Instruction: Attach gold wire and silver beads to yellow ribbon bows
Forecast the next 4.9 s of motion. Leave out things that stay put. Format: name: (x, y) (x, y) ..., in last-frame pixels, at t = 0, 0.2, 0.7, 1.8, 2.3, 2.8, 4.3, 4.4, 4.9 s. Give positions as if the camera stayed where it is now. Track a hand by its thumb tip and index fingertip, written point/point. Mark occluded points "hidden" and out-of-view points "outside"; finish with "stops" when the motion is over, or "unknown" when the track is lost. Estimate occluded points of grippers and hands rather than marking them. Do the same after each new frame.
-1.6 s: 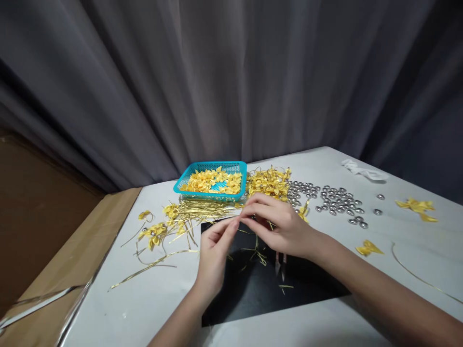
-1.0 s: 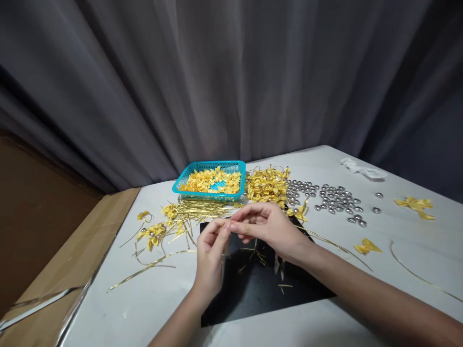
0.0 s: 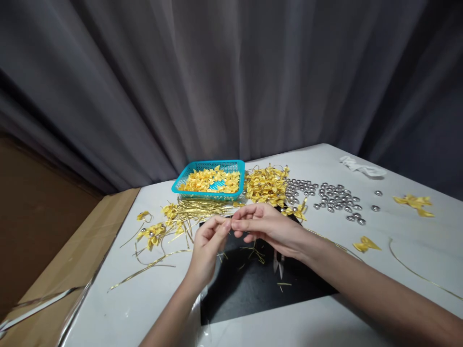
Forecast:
thin gold wire: (231, 224) (231, 226) (229, 222) (231, 219) (235, 221) (233, 223) (238, 225) stops
left hand: (231, 220)/(233, 231) (229, 221)/(231, 232) (231, 218)/(231, 228) (229, 220)/(228, 221) (233, 222)/(232, 228) (232, 222)/(229, 233) (236, 224)/(235, 224) stops
right hand: (230, 227)/(232, 224) (230, 231)/(234, 226) (227, 229)/(234, 220) (227, 222)/(233, 223) (239, 214)/(239, 213) (231, 223)/(233, 224) (236, 221)/(240, 225) (237, 221)/(240, 225) (239, 216)/(243, 219)

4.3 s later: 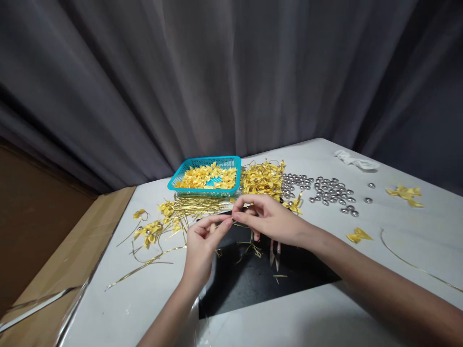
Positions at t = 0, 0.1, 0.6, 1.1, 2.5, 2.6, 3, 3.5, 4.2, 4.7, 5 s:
left hand: (231, 219)/(231, 219) (231, 219)/(231, 220) (232, 219)/(231, 222) (233, 219)/(233, 224) (235, 220)/(235, 227) (234, 220)/(234, 226) (235, 220)/(235, 227) (235, 221)/(235, 227) (232, 220)/(232, 227) stops
right hand: (231, 216)/(235, 220) (232, 216)/(236, 220) (234, 211)/(239, 214) (234, 213)/(238, 218) (237, 213)/(244, 218) (237, 211)/(244, 216) (237, 220)/(242, 222) (238, 217)/(244, 219) (239, 213)/(244, 214) (240, 207)/(247, 211) (241, 206)/(248, 209)

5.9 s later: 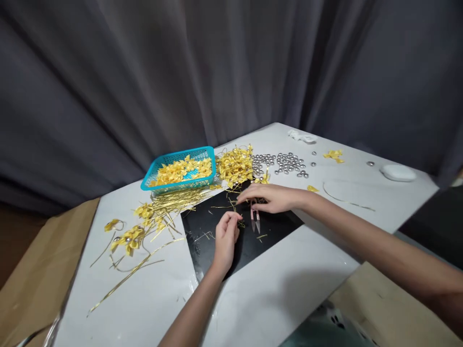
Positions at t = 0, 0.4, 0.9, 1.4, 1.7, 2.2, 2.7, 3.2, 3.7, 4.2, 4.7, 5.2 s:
thin gold wire: (242, 224) (239, 220) (236, 216) stops
pink thread snips: (255, 217) (253, 212) (251, 213) (246, 213) (239, 217) (240, 218) (241, 217) (241, 217) (247, 212) stops
right hand: (251, 208)/(238, 207) (258, 210)/(253, 212) (246, 210)/(256, 225) (241, 207)/(254, 224) (235, 209)/(248, 225) (236, 211)/(251, 224) (237, 209)/(251, 224) (234, 209)/(250, 223) (242, 204)/(254, 220) (239, 213)/(239, 213) (233, 208)/(239, 213) (236, 209)/(241, 215)

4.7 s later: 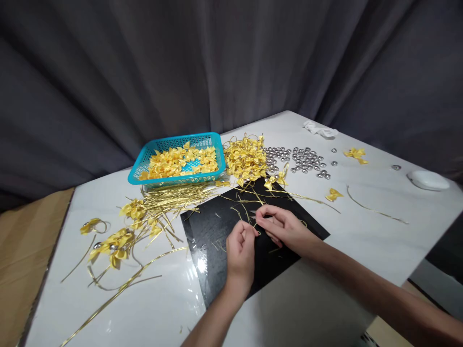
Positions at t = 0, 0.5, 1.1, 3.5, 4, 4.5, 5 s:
thin gold wire: (258, 230) (259, 230) (258, 233) (243, 235) stops
yellow ribbon bow: hidden hidden hidden (185, 170) (206, 262) (204, 262) (210, 279)
left hand: (255, 222)/(254, 238) (256, 223)/(256, 239) (256, 226)/(255, 241) (181, 263)/(186, 256) (203, 268)/(201, 258) (209, 273)/(197, 254) (203, 273)/(201, 270)
right hand: (254, 219)/(258, 223) (259, 220)/(261, 225) (266, 211)/(270, 216) (175, 166)/(180, 167) (209, 255)/(214, 261) (203, 266)/(213, 262) (216, 269)/(209, 279)

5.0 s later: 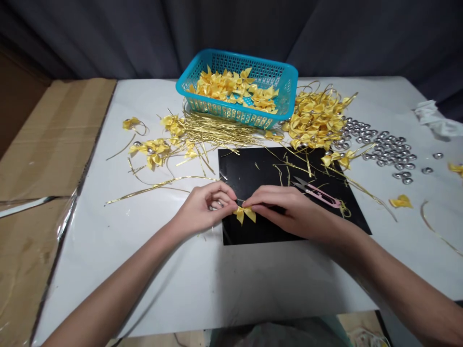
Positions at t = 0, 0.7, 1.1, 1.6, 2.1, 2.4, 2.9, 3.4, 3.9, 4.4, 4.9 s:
thin gold wire: (280, 176) (280, 176) (280, 176) (280, 176) (280, 176) (280, 176) (280, 176) (280, 176) (281, 223) (293, 217) (294, 218)
yellow ribbon bow: (245, 213) (242, 216) (242, 211) (247, 198) (240, 196) (204, 166) (223, 181) (244, 201) (259, 214) (249, 210) (247, 220)
left hand: (238, 205)/(235, 203) (235, 208)/(231, 212) (233, 208)/(228, 212) (236, 206)/(234, 209) (239, 200)/(230, 200) (206, 170)/(197, 171) (224, 184)/(216, 184) (243, 204)/(247, 199) (252, 225)/(268, 228) (251, 220)/(252, 204) (247, 228)/(255, 210)
right hand: (256, 208)/(243, 212) (245, 207)/(248, 212) (251, 204)/(256, 214) (239, 208)/(241, 218) (241, 208)/(241, 212) (235, 228)/(226, 208) (302, 333)/(272, 319) (300, 288)/(297, 297) (278, 195)/(275, 194) (298, 189)/(297, 174) (298, 192)/(295, 187)

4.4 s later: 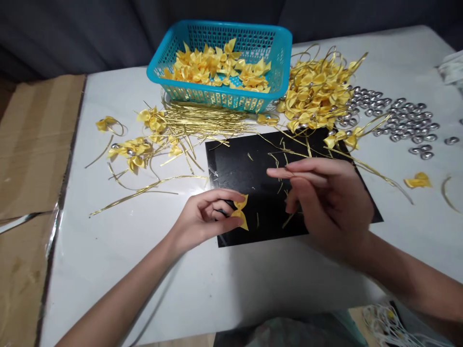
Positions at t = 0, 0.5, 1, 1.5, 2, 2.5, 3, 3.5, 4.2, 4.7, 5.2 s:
thin gold wire: (289, 217) (292, 216) (291, 216) (259, 216) (257, 221) stops
yellow ribbon bow: (240, 211) (236, 224) (249, 259) (242, 227) stops
left hand: (242, 222)/(243, 203) (237, 233)/(245, 212) (244, 283)/(273, 248) (244, 238)/(253, 218) stops
right hand: (293, 184)/(289, 167) (294, 188)/(287, 183) (293, 187)/(288, 181) (272, 221)/(264, 217) (269, 227)/(255, 227) (268, 227)/(256, 227) stops

